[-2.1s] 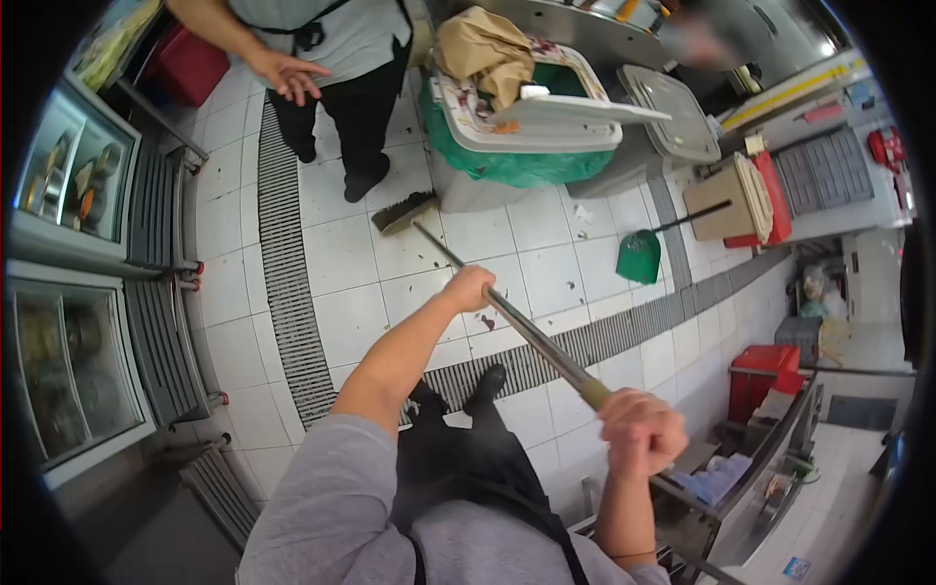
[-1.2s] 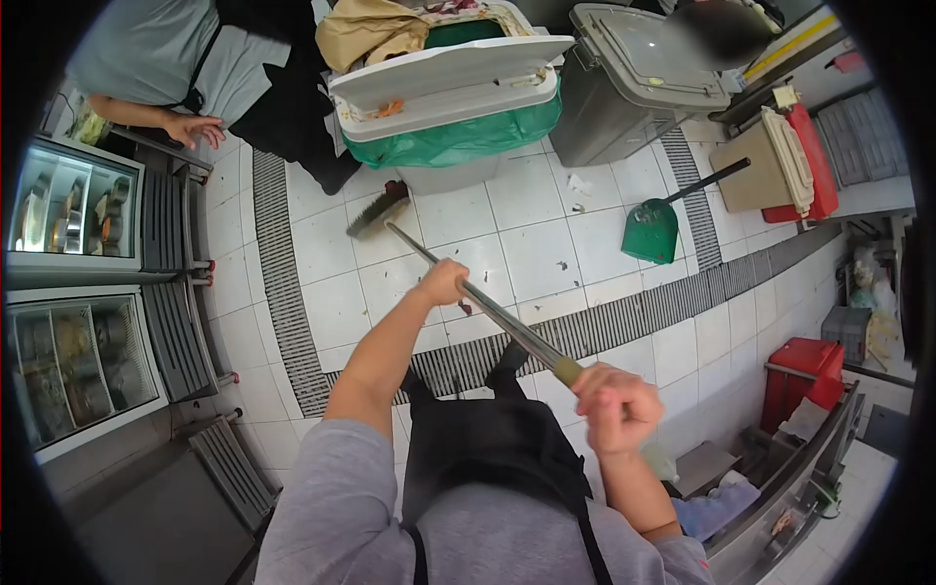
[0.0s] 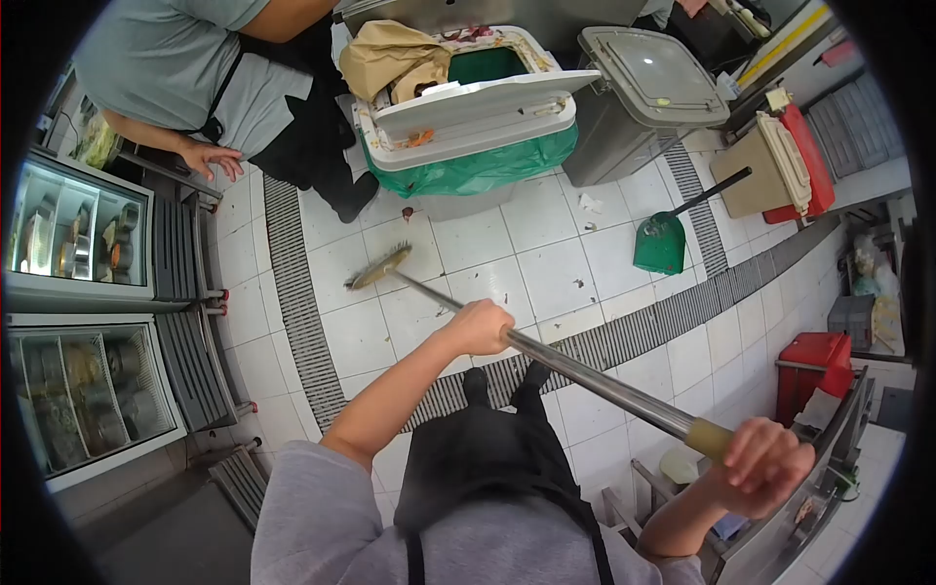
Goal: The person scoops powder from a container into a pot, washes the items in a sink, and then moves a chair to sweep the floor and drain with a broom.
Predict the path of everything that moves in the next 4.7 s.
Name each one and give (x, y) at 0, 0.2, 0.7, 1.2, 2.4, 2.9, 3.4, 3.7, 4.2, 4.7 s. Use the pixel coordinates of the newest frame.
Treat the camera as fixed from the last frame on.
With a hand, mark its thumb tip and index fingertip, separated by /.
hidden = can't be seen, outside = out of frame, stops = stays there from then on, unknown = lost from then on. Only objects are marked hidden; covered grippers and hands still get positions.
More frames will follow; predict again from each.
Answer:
broom with metal handle: (518, 341) (474, 302) (517, 378) (490, 353) (494, 469) (436, 424) (420, 445) (391, 433) (363, 391) (521, 433)
left hand: (506, 333)/(499, 331) (480, 296)/(470, 297) (514, 366)/(511, 367) (491, 346)/(479, 343) (532, 432)/(508, 440) (484, 390)/(471, 397) (454, 418)/(446, 424) (441, 404)/(436, 409) (400, 357)/(392, 363) (545, 406)/(534, 406)
right hand: (787, 473)/(776, 467) (606, 420)/(607, 429) (779, 549)/(761, 543) (705, 426)/(694, 436) unknown

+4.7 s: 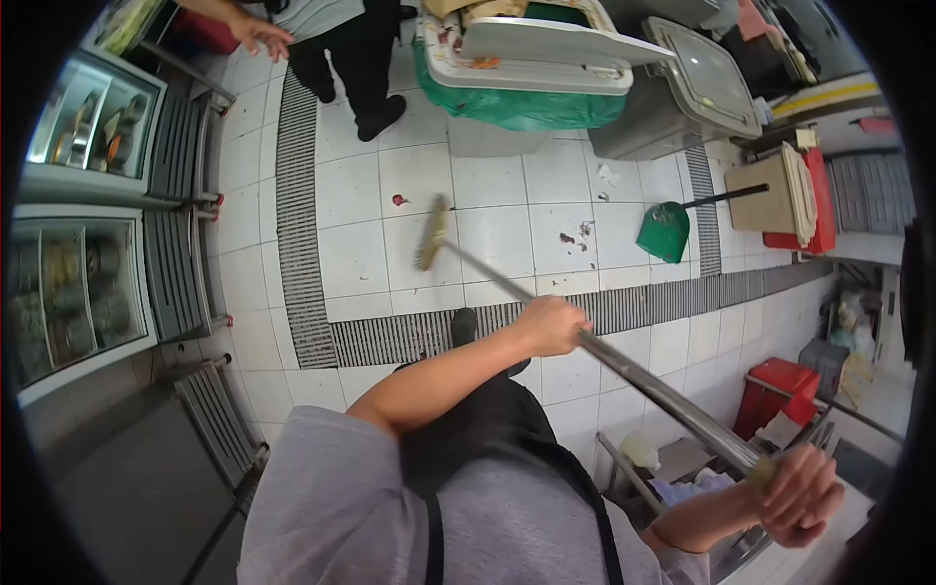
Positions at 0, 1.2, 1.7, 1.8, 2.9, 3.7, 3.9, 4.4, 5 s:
broom with metal handle: (588, 341) (611, 373) (508, 286) (577, 294) (634, 361) (653, 344) (699, 378) (763, 247) (752, 220)
left hand: (584, 333)/(572, 331) (604, 366)/(590, 367) (479, 279)/(474, 276) (537, 289)/(531, 286) (590, 344)/(588, 340) (602, 314)/(594, 309) (650, 351)/(645, 346) (716, 227)/(710, 219) (717, 223)/(707, 211)
right hand: (817, 525)/(800, 516) (775, 581)/(773, 567) (679, 388)/(658, 396) (764, 410)/(737, 410) (736, 500)/(717, 489) (736, 460)/(722, 459) (757, 516)/(750, 506) (805, 367)/(805, 364) (802, 277)/(803, 282)

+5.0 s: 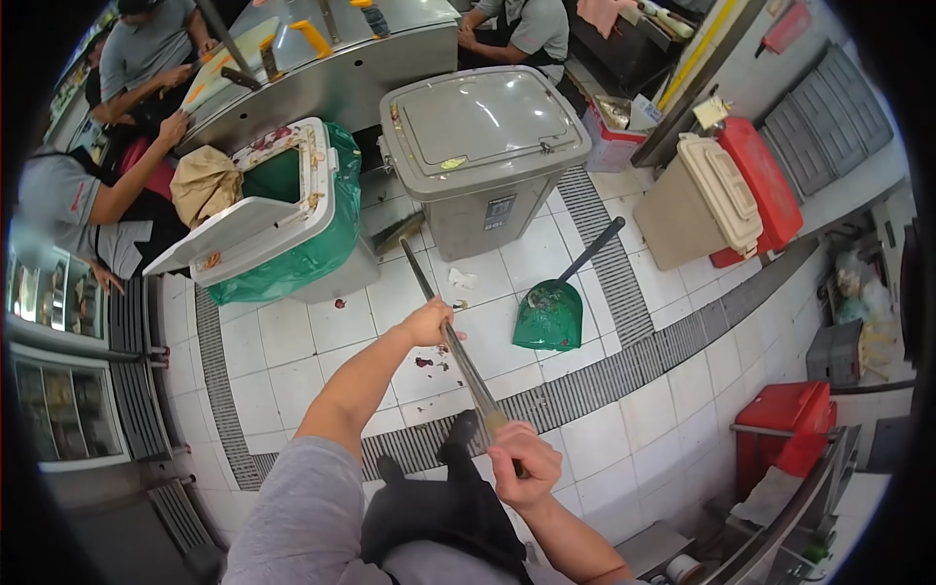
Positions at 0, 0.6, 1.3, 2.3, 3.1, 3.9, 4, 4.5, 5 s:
broom with metal handle: (450, 339) (493, 453) (444, 394) (411, 412) (413, 363) (347, 414) (355, 414) (432, 472) (440, 491)
left hand: (462, 340)/(443, 328) (511, 415)/(491, 414) (486, 378)/(459, 372) (442, 392)/(431, 395) (450, 330)/(442, 339) (377, 379)/(366, 391) (383, 388)/(371, 398) (477, 445)/(459, 443) (470, 461)/(469, 450)
right hand: (488, 447)/(496, 456) outside (516, 524)/(517, 532) (550, 512)/(543, 523) (456, 498)/(474, 504) (428, 470)/(434, 486) (437, 485)/(440, 498) outside outside

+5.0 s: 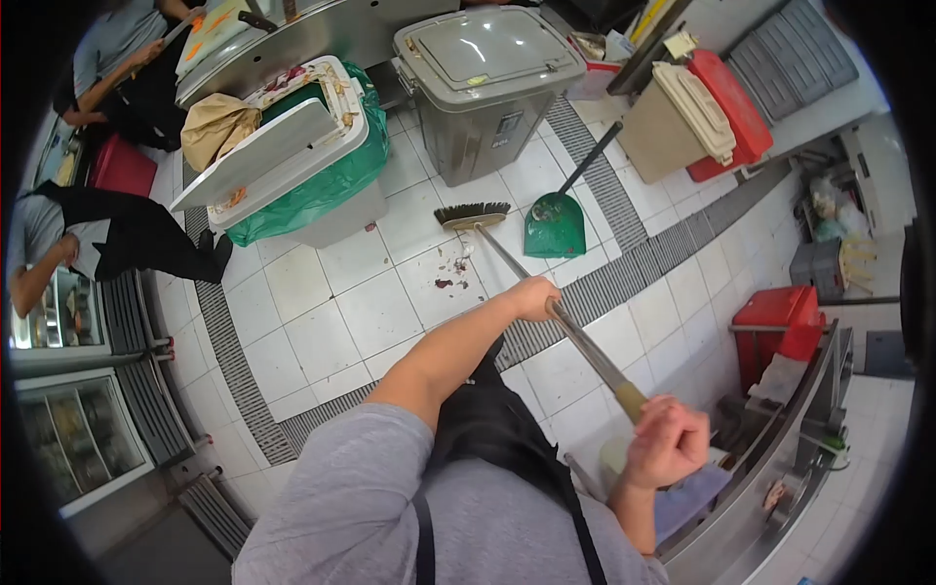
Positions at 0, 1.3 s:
broom with metal handle: (557, 313) (468, 246)
left hand: (549, 316)/(544, 308) (422, 260)/(444, 271)
right hand: (675, 409)/(666, 423) (617, 166)/(615, 167)

